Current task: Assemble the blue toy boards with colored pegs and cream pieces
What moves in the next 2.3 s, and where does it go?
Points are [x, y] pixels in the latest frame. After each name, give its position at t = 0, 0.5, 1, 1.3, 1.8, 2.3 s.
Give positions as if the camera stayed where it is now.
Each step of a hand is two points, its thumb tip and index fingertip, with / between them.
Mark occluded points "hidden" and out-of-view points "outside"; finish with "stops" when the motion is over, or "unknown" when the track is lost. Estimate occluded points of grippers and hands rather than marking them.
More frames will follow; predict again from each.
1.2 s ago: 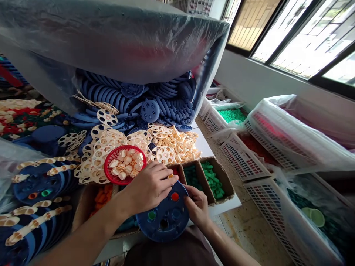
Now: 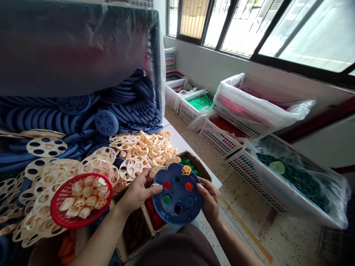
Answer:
blue toy board with colored pegs: [177, 194] [189, 162] [190, 163] [186, 164] stops
small cream plastic piece: [186, 170] [196, 152] stops
left hand: [162, 185]/[160, 168] [183, 154]/[181, 151] [183, 156]/[179, 157] [166, 160]/[165, 158] [57, 155]/[62, 155] [19, 214]/[29, 209]
right hand: [198, 184]/[195, 179] [216, 178]/[212, 177] [204, 184]/[199, 183] [185, 192]/[181, 191] unknown

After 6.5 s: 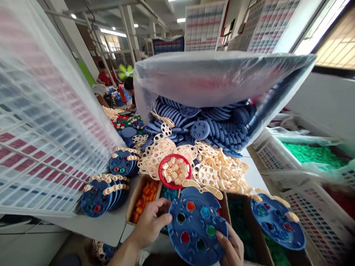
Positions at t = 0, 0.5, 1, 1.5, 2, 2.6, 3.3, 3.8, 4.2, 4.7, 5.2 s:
blue toy board with colored pegs: [197, 227] [194, 221] [205, 218] [204, 223] [205, 216] [203, 221] [198, 224] [205, 224] [208, 224] [204, 225] [202, 230]
small cream plastic piece: hidden hidden hidden hidden hidden [182, 192] [181, 199] [185, 202] [190, 200] [184, 202] [180, 198]
small cream plastic piece: hidden hidden hidden hidden hidden hidden hidden hidden hidden [178, 169] [219, 207]
left hand: [175, 218]/[177, 215] [172, 206]/[176, 203] [185, 202]/[189, 199] [185, 180]/[188, 185] [187, 170]/[189, 168] [181, 197]/[184, 189] [188, 202]/[191, 194] [187, 194]/[190, 190] [172, 174]/[176, 170] [179, 173]/[181, 167] [223, 212]/[217, 209]
right hand: [217, 230]/[213, 221] [213, 227]/[214, 215] [225, 225]/[230, 213] [227, 225]/[228, 211] [227, 221]/[228, 211] [224, 223]/[224, 210] [220, 226]/[218, 211] [228, 224]/[226, 212] [231, 227]/[232, 215] [225, 222]/[223, 211] [219, 227]/[221, 212]

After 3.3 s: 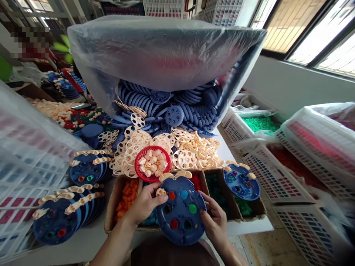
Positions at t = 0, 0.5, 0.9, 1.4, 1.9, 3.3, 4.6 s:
blue toy board with colored pegs: [181, 211] [186, 209] [189, 208] [187, 209] [182, 217] [225, 192] [245, 182]
small cream plastic piece: [161, 193] [165, 194] [170, 191] [164, 194] [157, 194] [209, 171] [231, 167]
small cream plastic piece: hidden hidden hidden [153, 165] [192, 191] [243, 180] [257, 175]
left hand: [168, 194]/[171, 184] [166, 186]/[169, 180] [150, 168]/[155, 162] [156, 167]/[156, 160] [201, 194]/[196, 193] [226, 176]/[221, 170] [232, 169]/[227, 166]
right hand: [200, 206]/[198, 192] [207, 201]/[204, 191] [210, 203]/[209, 193] [204, 200]/[202, 190] [200, 208]/[200, 194] [295, 226]/[285, 216] [239, 223]/[229, 219]

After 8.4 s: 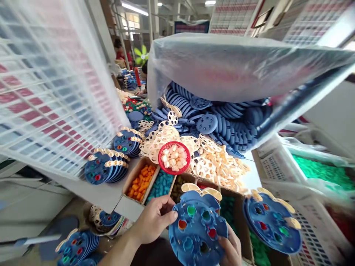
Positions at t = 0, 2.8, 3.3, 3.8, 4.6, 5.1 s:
blue toy board with colored pegs: [197, 230] hidden [189, 222] [188, 223] [198, 228] [209, 236]
small cream plastic piece: hidden [169, 183] [171, 190] [173, 192] [180, 197] [195, 202]
left hand: [178, 214]/[175, 216] [172, 186]/[172, 179] [174, 193]/[173, 186] [175, 196]/[177, 187] [184, 203]/[189, 200] [183, 153]/[185, 149]

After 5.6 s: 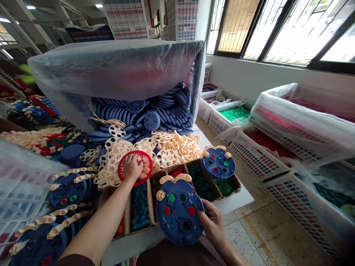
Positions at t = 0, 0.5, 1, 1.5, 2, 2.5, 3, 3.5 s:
blue toy board with colored pegs: [180, 211] [177, 211] [181, 218] [175, 221] [182, 214] [203, 171] [225, 161] [221, 161]
small cream plastic piece: [161, 195] [158, 199] [156, 204] [152, 210] [172, 180] [187, 158] [212, 152] [208, 151]
small cream plastic piece: hidden [168, 176] [176, 187] [184, 199] [195, 199] [217, 157] [236, 152] [233, 153]
left hand: [141, 160]/[140, 156] [170, 178]/[169, 172] [195, 202]/[193, 189] [186, 210]/[181, 203] [171, 202]/[179, 185] [196, 161]/[194, 159] [222, 152]/[215, 153] [216, 154]/[210, 150]
right hand: [195, 209]/[191, 201] [193, 209]/[187, 202] [195, 212]/[187, 204] [190, 219]/[182, 213] [198, 214]/[195, 211] [242, 200]/[233, 198] [237, 228]/[230, 230] [239, 226]/[230, 226]

